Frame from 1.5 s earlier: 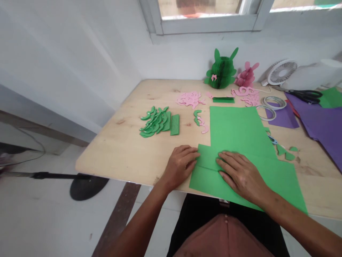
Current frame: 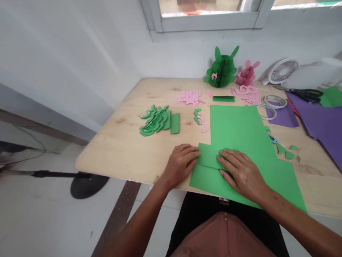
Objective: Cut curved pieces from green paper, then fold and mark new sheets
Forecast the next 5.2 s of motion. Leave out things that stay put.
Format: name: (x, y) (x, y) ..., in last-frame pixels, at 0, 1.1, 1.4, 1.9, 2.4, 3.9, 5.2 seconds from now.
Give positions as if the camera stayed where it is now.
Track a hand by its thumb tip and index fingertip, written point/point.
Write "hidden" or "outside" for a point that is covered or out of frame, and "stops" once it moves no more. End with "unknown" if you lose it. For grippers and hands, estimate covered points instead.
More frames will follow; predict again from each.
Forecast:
right hand: (222, 170)/(217, 160) (222, 169)/(217, 160) (222, 169)/(217, 161) (222, 169)/(217, 160) (231, 169)/(225, 161) (243, 187)/(235, 176) (227, 186)/(221, 174)

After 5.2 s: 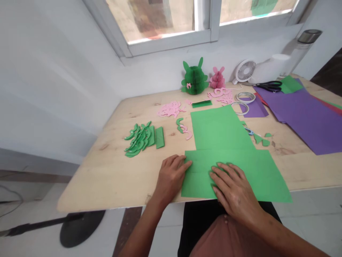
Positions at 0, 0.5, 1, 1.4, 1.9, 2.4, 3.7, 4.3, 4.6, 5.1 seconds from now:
long green paper sheet: (232, 173) (233, 173) (232, 173) (233, 172) (234, 172) (234, 172) (197, 168) (195, 169) (194, 169) (193, 166)
small folded green paper piece: (199, 161) (201, 159) (203, 162) (200, 164) (202, 164) (203, 164) (170, 188) (168, 189) (167, 189) (167, 185)
left hand: (183, 168)/(191, 164) (190, 157)/(195, 153) (204, 154)/(204, 151) (206, 153)/(204, 153) (212, 153)/(208, 155) (214, 154)/(208, 156) (176, 166)/(172, 169) (175, 169)/(169, 172) (174, 168)/(170, 171) (147, 177)/(160, 168)
right hand: (215, 186)/(208, 176) (214, 187)/(208, 176) (214, 187)/(209, 176) (215, 186)/(209, 177) (215, 186)/(210, 178) (215, 187)/(209, 178) (195, 220)/(183, 191) (195, 200)/(179, 189) (195, 197)/(180, 189) (195, 197)/(180, 188)

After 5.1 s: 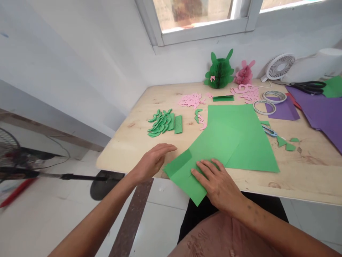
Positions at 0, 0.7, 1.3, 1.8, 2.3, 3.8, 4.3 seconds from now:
left hand: (165, 155)/(177, 150) (173, 176)/(186, 170) (170, 172)/(185, 166) (169, 170)/(186, 165) (169, 171)/(186, 165) (168, 172)/(185, 166) (169, 177)/(183, 168)

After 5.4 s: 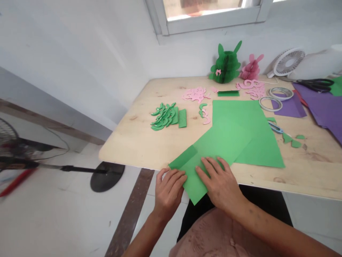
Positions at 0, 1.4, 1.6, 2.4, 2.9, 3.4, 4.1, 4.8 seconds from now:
long green paper sheet: (215, 152) (217, 151) (217, 149) (215, 149) (215, 148) (214, 146) (217, 147) (207, 145)
small folded green paper piece: (186, 161) (185, 148) (184, 148) (184, 148) (184, 148) (184, 146) (184, 146) (182, 144)
left hand: (180, 181)/(188, 180) (170, 163)/(179, 162) (168, 166)/(179, 162) (173, 168)/(178, 161) (172, 167)/(177, 161) (169, 165)/(174, 157) (164, 148)/(163, 137) (175, 169)/(178, 159)
right hand: (205, 179)/(197, 169) (203, 168)/(197, 163) (203, 166)/(197, 162) (202, 165)/(200, 163) (201, 164)/(200, 163) (200, 162)/(200, 162) (199, 156)/(203, 162) (197, 151)/(202, 152)

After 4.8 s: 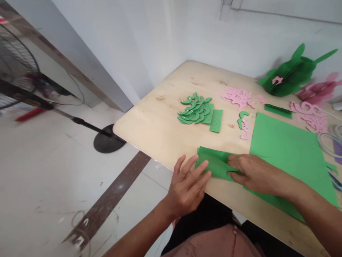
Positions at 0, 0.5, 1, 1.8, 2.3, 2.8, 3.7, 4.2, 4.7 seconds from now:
long green paper sheet: (253, 175) (252, 173) (254, 178) (255, 178) (254, 182) (253, 183) (251, 182) stops
left hand: (201, 184)/(211, 176) (201, 183)/(210, 174) (189, 169)/(201, 165) (190, 170)/(203, 167) (190, 171)/(203, 167) (190, 170)/(203, 167) (192, 171)/(206, 167) stops
right hand: (231, 172)/(238, 177) (229, 170)/(235, 175) (231, 176)/(233, 182) (229, 180)/(231, 184) (233, 198)/(226, 183) (235, 179)/(231, 162) (228, 176)/(225, 162) (229, 177)/(225, 163) (241, 175)/(234, 163)

